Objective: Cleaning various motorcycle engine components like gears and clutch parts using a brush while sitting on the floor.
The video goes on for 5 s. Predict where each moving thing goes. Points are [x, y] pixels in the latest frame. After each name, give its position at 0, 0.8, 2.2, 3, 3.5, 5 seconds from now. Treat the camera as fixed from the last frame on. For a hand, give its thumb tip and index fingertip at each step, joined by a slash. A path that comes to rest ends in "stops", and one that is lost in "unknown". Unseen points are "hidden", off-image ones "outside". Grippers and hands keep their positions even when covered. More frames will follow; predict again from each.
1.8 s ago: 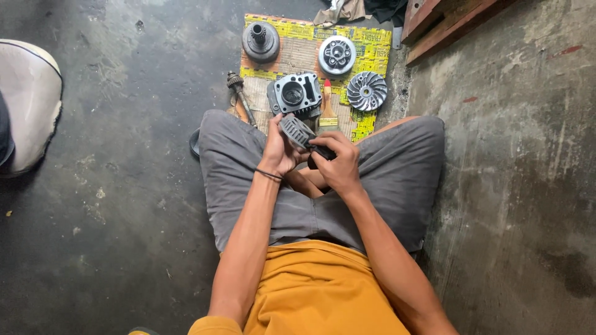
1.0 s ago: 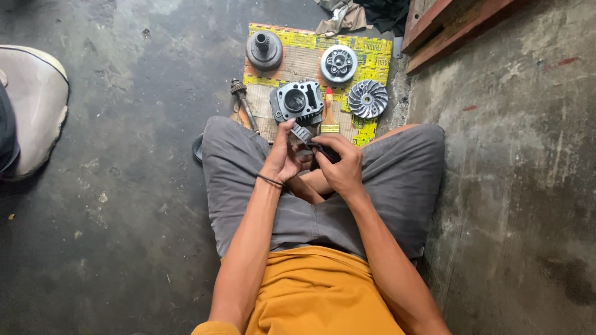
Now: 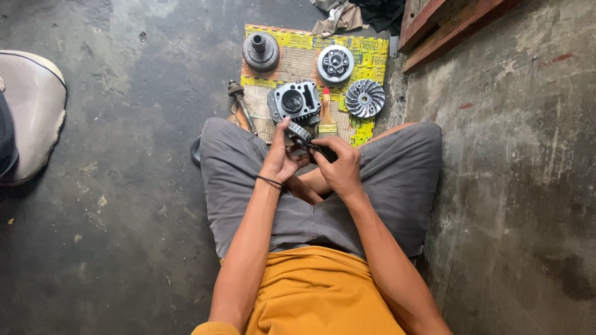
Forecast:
left hand: [287, 112]/[292, 126] [298, 116]/[294, 123] [299, 120]/[302, 128] [287, 117]/[294, 124] [289, 113]/[301, 125] [301, 118]/[300, 127]

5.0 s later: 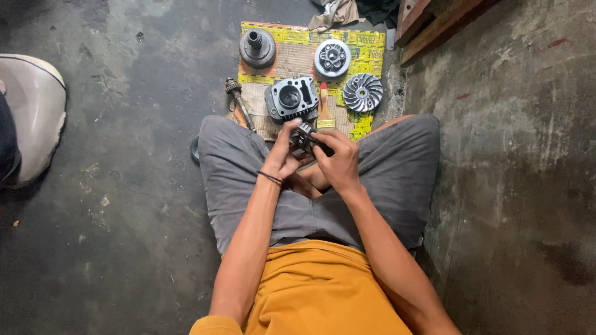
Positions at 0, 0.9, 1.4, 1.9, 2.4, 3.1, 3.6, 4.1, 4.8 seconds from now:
spoked gray clutch hub: [303, 137] [301, 135] [301, 133] [302, 132] [314, 142] [297, 123] [316, 131] [315, 131] [319, 140]
black cleaning cloth: [323, 148] [323, 150] [321, 146] [326, 143] [336, 126] [332, 138] [318, 140] [320, 143] [328, 142]
left hand: [296, 115]/[295, 124] [293, 115]/[291, 121] [291, 116]/[300, 127] [287, 114]/[299, 129] [297, 113]/[314, 127] [269, 109]/[293, 109] [293, 116]/[314, 123] [294, 115]/[312, 120] [310, 127]/[315, 128]
right hand: [315, 143]/[311, 133] [315, 144]/[312, 134] [311, 140]/[306, 130] [317, 136]/[313, 127] [326, 127]/[330, 113] [323, 139]/[330, 131] [313, 141]/[310, 130] [313, 141]/[313, 136] [324, 134]/[323, 128]

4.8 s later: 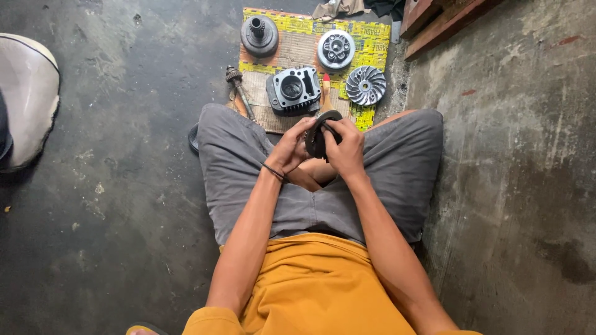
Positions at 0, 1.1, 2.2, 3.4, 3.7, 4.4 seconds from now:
spoked gray clutch hub: [321, 134] [312, 130] [313, 130] [320, 127] [313, 124] [312, 124]
black cleaning cloth: [330, 136] [314, 141] [318, 142] [329, 151] [323, 145] [322, 142]
left hand: [312, 120]/[317, 121] [300, 112]/[309, 118] [295, 106]/[311, 116] [309, 122]/[317, 108] [296, 112]/[308, 111] [294, 109]/[304, 111]
right hand: [327, 128]/[325, 121] [318, 132]/[314, 126] [315, 136]/[316, 131] [328, 132]/[328, 136] [318, 142]/[318, 133] [318, 139]/[320, 132]

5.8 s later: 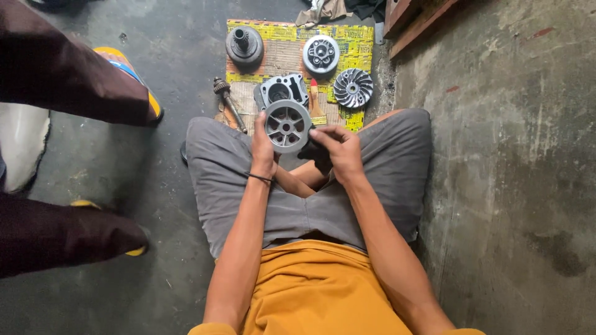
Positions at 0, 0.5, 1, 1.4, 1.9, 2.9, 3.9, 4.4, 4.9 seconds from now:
spoked gray clutch hub: [286, 127] [296, 128] [293, 135] [293, 142] [296, 146] [276, 115] [356, 86] [353, 97] [354, 99]
black cleaning cloth: [318, 151] [326, 146] [324, 143] [323, 140] [325, 138] [298, 137] stops
left hand: [262, 111]/[278, 115] [276, 115]/[291, 117] [284, 112]/[290, 117] [285, 117]/[289, 122] [291, 121]/[294, 125] [270, 121]/[254, 107] [311, 140]/[307, 126] [283, 113]/[296, 117] [291, 123]/[287, 116]
right hand: [309, 133]/[315, 128] [314, 127]/[321, 118] [311, 130]/[317, 123] [313, 129]/[316, 126] [312, 128]/[316, 126] [309, 127]/[314, 113] [364, 93]/[361, 94] [359, 106]/[360, 109] [359, 107]/[367, 113]

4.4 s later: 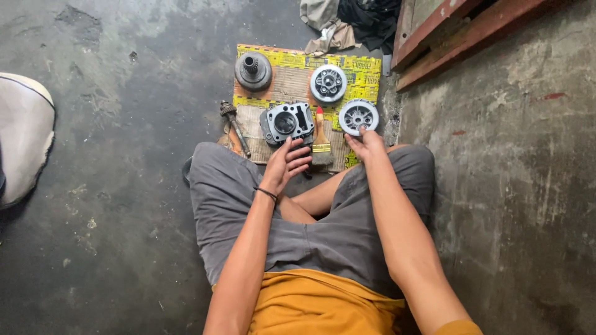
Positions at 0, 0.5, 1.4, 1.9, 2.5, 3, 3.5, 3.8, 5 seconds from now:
spoked gray clutch hub: [359, 118] [359, 120] [370, 129] stops
round silver clutch assembly: [328, 84] [328, 84] [328, 84] [328, 84] [318, 81] [320, 81] [318, 74] [311, 102] [295, 239]
left hand: [288, 137]/[300, 140] [295, 146]/[291, 137] [297, 139]/[287, 117] [294, 148]/[283, 119] [281, 133]/[280, 110] [280, 134]/[280, 111] [283, 137]/[284, 117] [282, 148]/[278, 123] [282, 181]/[293, 187]
right hand: [363, 128]/[365, 130] [364, 128]/[371, 134] [358, 136]/[387, 129] [322, 125]/[335, 101] [319, 102]/[336, 80] [318, 100]/[329, 80] [318, 94]/[330, 68] [314, 104]/[332, 77] [330, 182]/[326, 181]

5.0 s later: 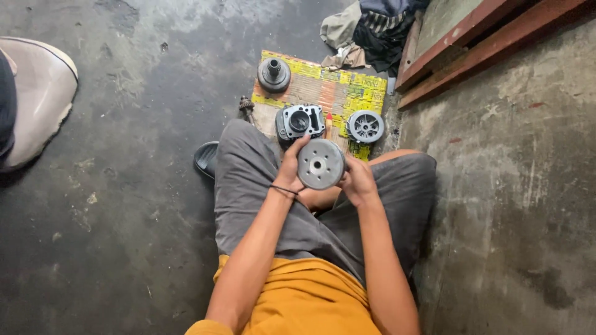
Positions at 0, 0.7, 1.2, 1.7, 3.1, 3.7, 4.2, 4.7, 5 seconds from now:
round silver clutch assembly: [320, 165] [313, 155] [304, 156] [302, 161] [328, 162] [324, 153] stops
paintbrush with red-tipped handle: [330, 128] [330, 128] [347, 143] [358, 134] [378, 137] [390, 148] [391, 144] [374, 156] [370, 158]
left hand: [306, 137]/[315, 145] [292, 135]/[303, 136] [291, 135]/[315, 141] [293, 140]/[314, 141] [315, 136]/[342, 140] [308, 127]/[332, 131] [300, 134]/[324, 137] [292, 133]/[312, 134] [308, 134]/[324, 136]
right hand: [343, 156]/[338, 158] [341, 158]/[341, 154] [341, 156]/[345, 156] [365, 144]/[371, 135] [371, 130]/[363, 129] [373, 144]/[383, 143] [371, 141]/[377, 136] [352, 159]/[360, 151] [346, 158]/[352, 151]

